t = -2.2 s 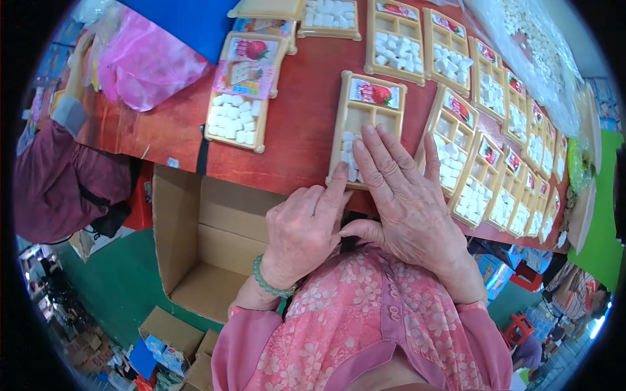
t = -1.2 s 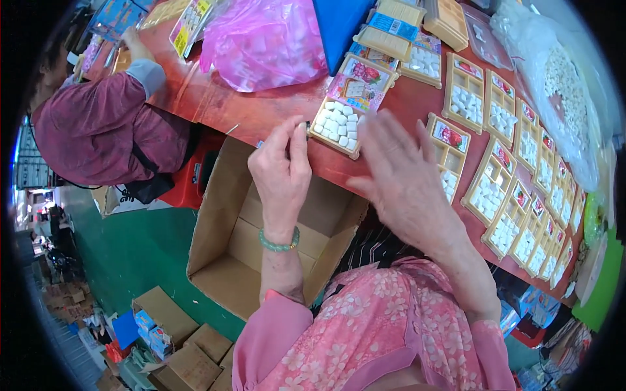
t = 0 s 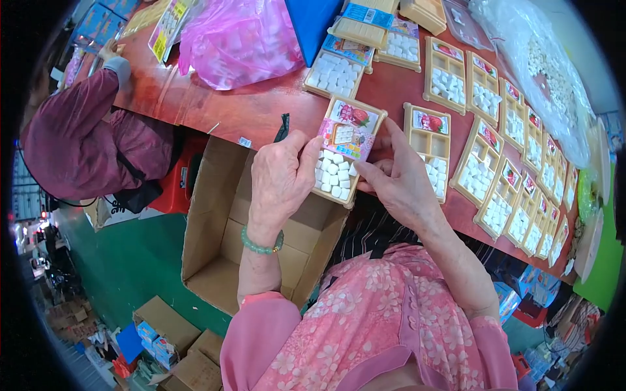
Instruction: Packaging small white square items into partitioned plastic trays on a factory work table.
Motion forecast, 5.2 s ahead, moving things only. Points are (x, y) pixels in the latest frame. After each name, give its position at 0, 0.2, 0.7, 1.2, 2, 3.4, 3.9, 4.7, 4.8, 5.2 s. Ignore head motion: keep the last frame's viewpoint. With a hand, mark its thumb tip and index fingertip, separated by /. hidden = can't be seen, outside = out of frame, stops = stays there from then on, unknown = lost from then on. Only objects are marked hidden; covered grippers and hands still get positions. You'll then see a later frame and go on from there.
beige candy tray with pink label: (343, 152) (353, 160) (355, 152) (332, 85) stops
left hand: (319, 139)/(306, 157) (327, 145)/(307, 165) (327, 136)/(309, 155) (308, 76)/(294, 89) (311, 138)/(329, 138) (435, 85)/(434, 80) (431, 90)/(432, 89) (435, 88)/(436, 84) (436, 83)/(437, 77) (427, 81)/(428, 71)
right hand: (358, 163)/(378, 118) (363, 175)/(384, 130) (365, 166)/(387, 126) (343, 94)/(367, 65) (359, 127)/(375, 89) (445, 131)/(449, 83) (445, 143)/(444, 88) (446, 148)/(442, 97) stops

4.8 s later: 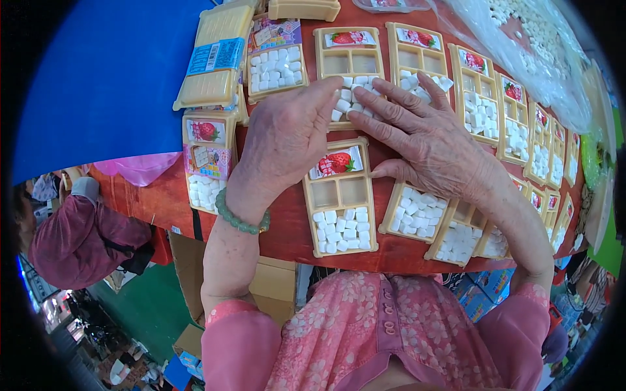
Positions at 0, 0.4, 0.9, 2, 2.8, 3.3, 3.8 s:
left hand: (336, 100)/(339, 88) (327, 99)/(330, 80) (329, 96)/(318, 73) (347, 97)/(327, 79) (339, 96)/(320, 73) (374, 110)/(380, 88) (396, 112)/(404, 93)
right hand: (378, 176)/(355, 112) (377, 180)/(357, 111) (367, 168)/(357, 112) (401, 173)/(387, 100) (437, 127)/(437, 58) (442, 140)/(440, 83) (433, 163)/(431, 97)

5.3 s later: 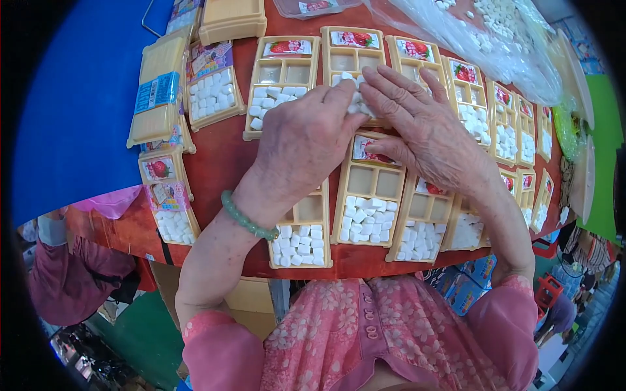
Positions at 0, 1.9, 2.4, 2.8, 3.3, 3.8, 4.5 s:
handful of white square candies: hidden hidden (281, 116) (294, 116) hidden hidden hidden
left hand: (359, 117)/(351, 95) (344, 120)/(348, 108) (280, 76)/(310, 73) (322, 100)/(327, 98) (334, 125)/(336, 117) (325, 129)/(335, 122) (334, 129)/(339, 118)
right hand: (374, 147)/(367, 87) (375, 146)/(371, 86) (365, 109)/(351, 88) (361, 111)/(354, 97) (369, 98)/(365, 91) (368, 115)/(366, 103) (361, 120)/(362, 110)

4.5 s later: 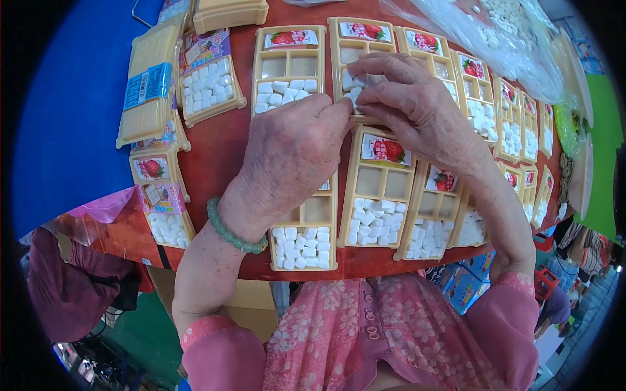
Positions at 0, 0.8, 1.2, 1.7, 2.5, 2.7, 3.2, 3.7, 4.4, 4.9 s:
left hand: (340, 123)/(346, 111) (340, 124)/(342, 115) (342, 124)/(339, 123) (343, 123)/(347, 106) (338, 124)/(343, 106) (339, 123)/(342, 107) (335, 124)/(341, 111) (339, 118)/(340, 107) (342, 119)/(342, 108) (350, 128)/(356, 100)
right hand: (368, 114)/(370, 103) (380, 109)/(364, 76) (359, 145)/(356, 75) (363, 154)/(357, 76) (373, 119)/(372, 105) (372, 114)/(371, 103) (374, 108)/(374, 101) (377, 157)/(360, 88) (393, 146)/(396, 68) (397, 134)/(394, 80)

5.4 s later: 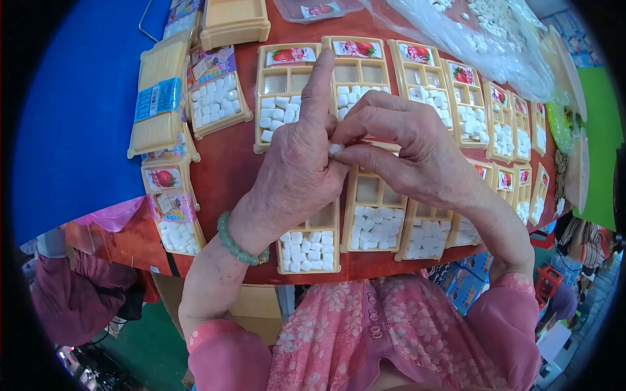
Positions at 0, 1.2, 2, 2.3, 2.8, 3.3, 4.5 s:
left hand: (346, 143)/(327, 52) (347, 145)/(350, 133) (345, 142)/(345, 131) (333, 127)/(348, 103) (324, 126)/(356, 94) (324, 131)/(358, 98) (314, 137)/(335, 97)
right hand: (348, 154)/(343, 141) (390, 104)/(387, 96) (384, 102)/(379, 95) (448, 95)/(438, 82) (443, 125)/(432, 96) (386, 161)/(384, 92) (364, 172)/(366, 92)

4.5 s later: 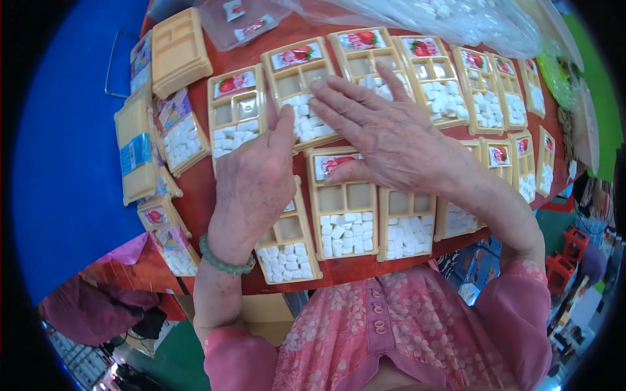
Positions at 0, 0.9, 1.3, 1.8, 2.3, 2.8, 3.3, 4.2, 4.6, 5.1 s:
left hand: (277, 153)/(286, 111) (287, 146)/(289, 108) (285, 146)/(287, 115) (315, 146)/(319, 118) (313, 153)/(317, 127) (315, 158)/(319, 133) (317, 159)/(322, 135) (317, 161)/(324, 135) stops
right hand: (331, 178)/(316, 98) (361, 152)/(352, 72) (391, 122)/(375, 67) (398, 155)/(388, 85) (393, 174)/(382, 96) (406, 188)/(393, 118) (410, 165)/(398, 119) (400, 172)/(389, 109) (383, 113)/(380, 95) (393, 116)/(385, 109)

